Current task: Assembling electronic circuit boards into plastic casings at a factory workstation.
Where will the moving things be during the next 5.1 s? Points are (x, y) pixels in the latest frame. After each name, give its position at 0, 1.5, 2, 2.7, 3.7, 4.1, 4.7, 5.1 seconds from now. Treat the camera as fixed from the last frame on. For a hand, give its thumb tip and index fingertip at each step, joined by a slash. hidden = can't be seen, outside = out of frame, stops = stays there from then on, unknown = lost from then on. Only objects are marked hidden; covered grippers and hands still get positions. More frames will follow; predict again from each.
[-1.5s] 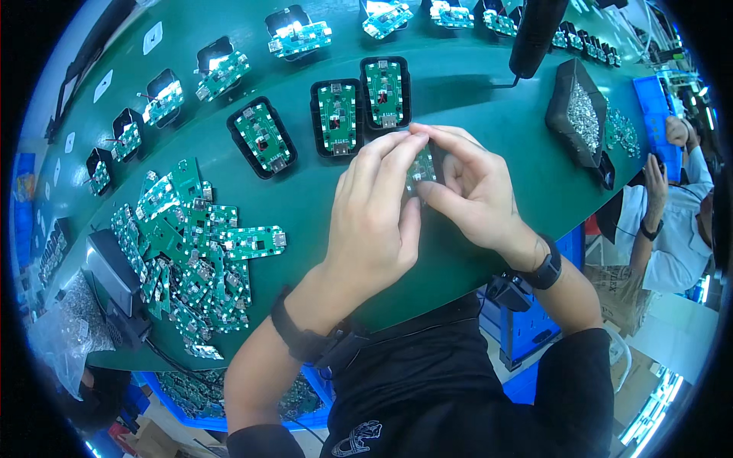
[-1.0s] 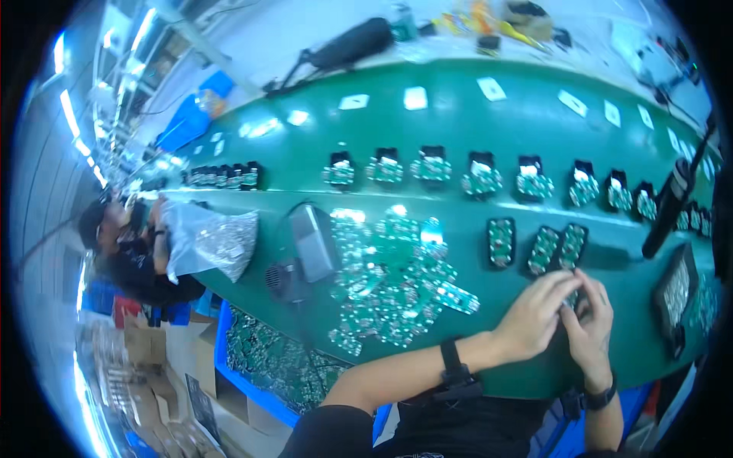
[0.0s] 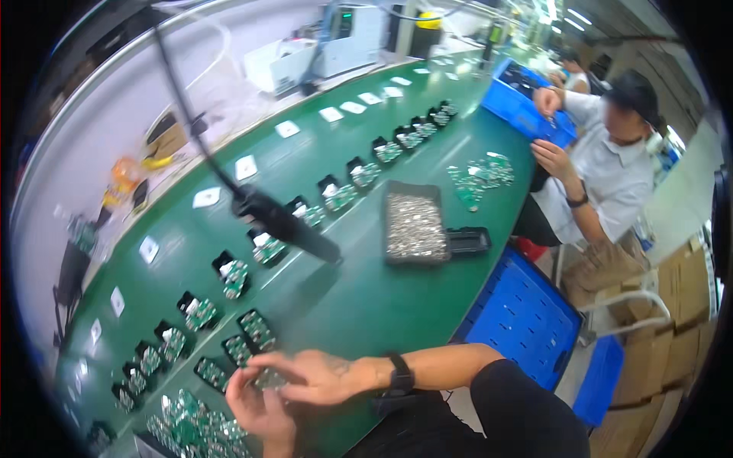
black casing with fitted green circuit board: (269, 379) (299, 369) (298, 365) (297, 367) (295, 348) (215, 315) (298, 318) (298, 306)
left hand: (268, 391)/(235, 368) (304, 384)/(276, 351) (308, 377)/(274, 343) (306, 389)/(273, 347) (315, 376)/(273, 328) (225, 339)/(194, 295) (304, 342)/(277, 296) (297, 328)/(262, 274)
right hand: (279, 392)/(247, 353) (305, 379)/(280, 344) (303, 364)/(287, 342) (299, 352)/(286, 343) (304, 360)/(277, 327) (296, 336)/(288, 305) (314, 270)/(310, 267) (304, 275)/(301, 272)

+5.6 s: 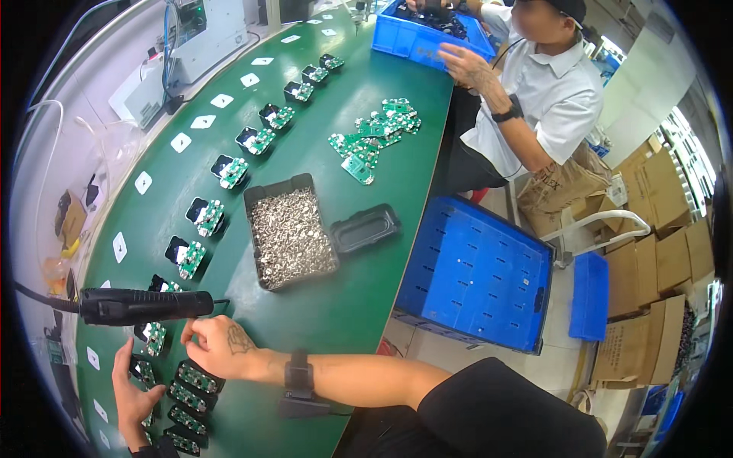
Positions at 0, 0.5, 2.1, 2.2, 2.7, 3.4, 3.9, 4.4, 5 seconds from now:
black plastic casing: (140, 370) (128, 379) (267, 403) (266, 402) (259, 408) (259, 396) (261, 393) (262, 389) (264, 381)
green circuit board: (144, 373) (134, 383) (285, 408) (288, 409) (276, 413) (280, 404) (283, 400) (289, 395) (290, 390)
left hand: (157, 393)/(128, 338) (143, 396)/(110, 351) (286, 423)/(236, 399) (285, 423)/(236, 399) (279, 423)/(236, 407) (282, 419)/(260, 416) (283, 418)/(261, 414) stops
right hand: (190, 342)/(190, 341) (195, 332)/(185, 331) (286, 420)/(261, 400) (288, 418)/(264, 397) (278, 416)/(261, 399) (288, 411)/(270, 419) (289, 407)/(272, 414) (289, 405)/(291, 407) (296, 411)/(285, 413)

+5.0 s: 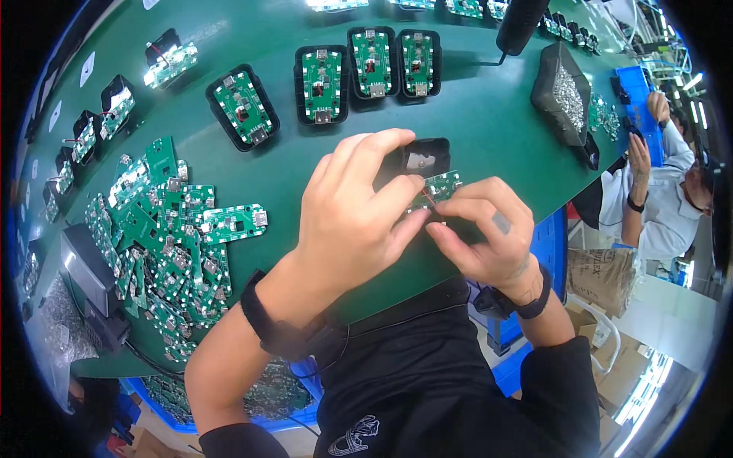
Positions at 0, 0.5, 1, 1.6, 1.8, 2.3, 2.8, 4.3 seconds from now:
black plastic casing: (421, 157) (411, 162) (414, 165) (412, 159) (410, 163) (399, 162) stops
left hand: (410, 212)/(412, 184) (400, 217)/(399, 190) (399, 219)/(398, 190) (396, 217)/(400, 186) stops
right hand: (435, 217)/(445, 209) (445, 200)/(444, 192) (435, 203)/(445, 199) (423, 190)/(444, 191) (424, 190)/(445, 195) (409, 205)/(422, 202) (433, 203)/(430, 192) (441, 209)/(426, 189)

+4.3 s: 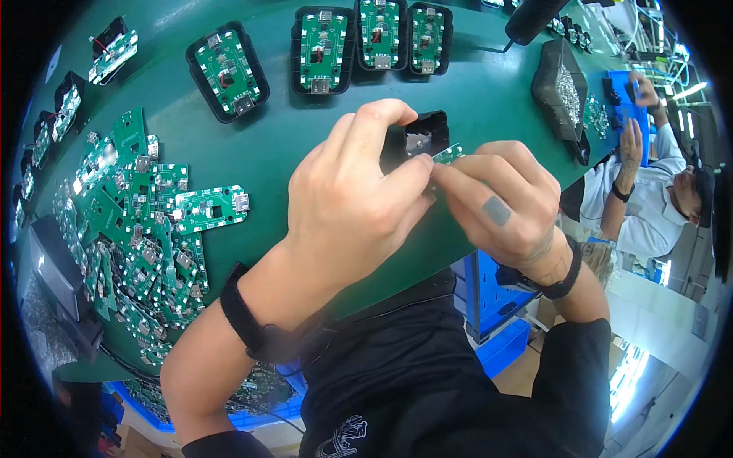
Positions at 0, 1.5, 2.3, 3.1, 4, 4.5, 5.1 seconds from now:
black plastic casing: (420, 137) (423, 132) (419, 131) (418, 132) (420, 131) (422, 133) (402, 134)
green circuit board: (442, 161) (436, 166) (436, 166) (438, 167) (434, 165) (439, 149) (426, 151)
left hand: (412, 198)/(422, 161) (415, 192)/(420, 161) (415, 192)/(420, 160) (413, 194)/(417, 163) (413, 191)/(417, 162) (403, 185)/(408, 163) (392, 184)/(400, 154)
right hand: (454, 190)/(446, 167) (464, 188)/(455, 169) (440, 167)/(479, 171) (490, 188)/(490, 162) (455, 175)/(452, 172) (428, 169)/(440, 176) (431, 174)/(440, 155)

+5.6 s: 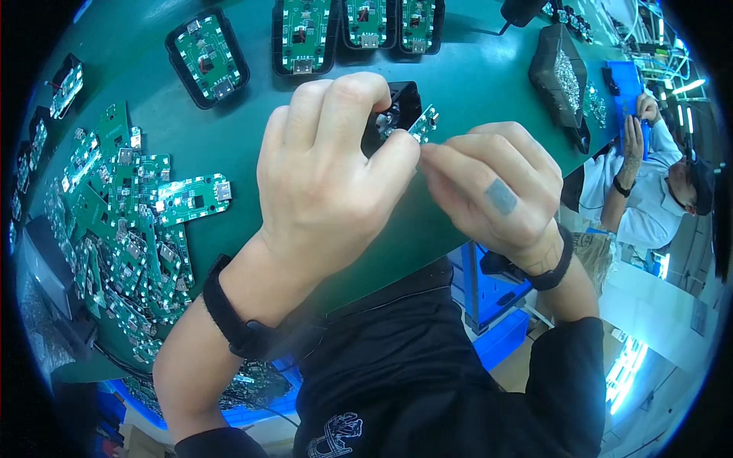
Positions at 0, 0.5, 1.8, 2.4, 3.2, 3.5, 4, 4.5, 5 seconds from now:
black plastic casing: (394, 112) (388, 110) (388, 104) (389, 105) (393, 106) (392, 104) (392, 105) (381, 108) (373, 165)
green circuit board: (419, 131) (417, 129) (419, 126) (420, 130) (424, 127) (423, 126) (423, 126) (412, 131) (396, 143)
left hand: (382, 168)/(392, 135) (384, 170)/(393, 133) (384, 165)/(390, 129) (391, 165)/(394, 128) (389, 168)/(396, 130) (393, 167)/(397, 129) (392, 170)/(397, 129) (400, 173)/(396, 134) (399, 184)/(390, 89)
right hand: (433, 157)/(433, 149) (436, 150)/(442, 140) (422, 153)/(419, 136) (434, 147)/(431, 125) (427, 147)/(427, 132) (434, 156)/(420, 136) (432, 147)/(430, 134) (419, 141)/(420, 124) (411, 154)/(410, 143)

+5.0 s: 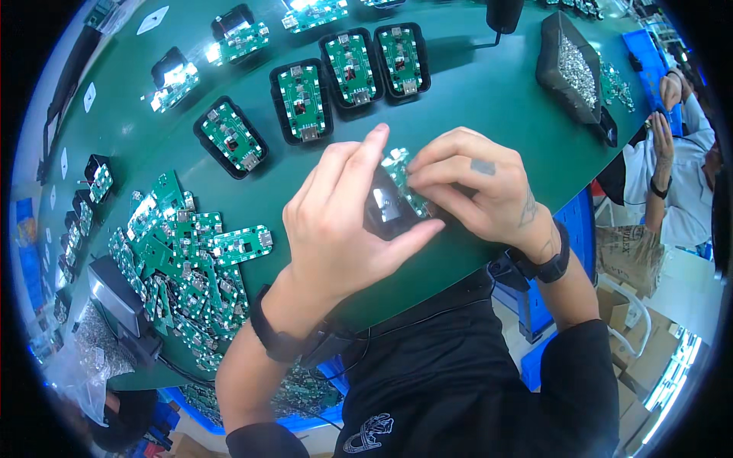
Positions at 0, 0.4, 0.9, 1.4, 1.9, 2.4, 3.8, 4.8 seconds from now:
black plastic casing: (388, 204) (390, 212) (392, 216) (392, 215) (396, 217) (402, 218) (406, 217) (416, 219)
green circuit board: (407, 181) (406, 185) (408, 187) (406, 185) (407, 182) (411, 184) (415, 183) (421, 188)
left hand: (417, 216)/(390, 136) (415, 215)/(394, 154) (414, 214)/(395, 156) (413, 212)/(394, 154) (407, 212)/(394, 154) (407, 212)/(395, 156) stops
right hand: (422, 188)/(418, 181) (419, 192)/(417, 181) (421, 193)/(424, 181) (418, 194)/(415, 182) (426, 189)/(425, 176) (429, 188)/(415, 175) (432, 186)/(424, 170) (435, 182)/(437, 175)

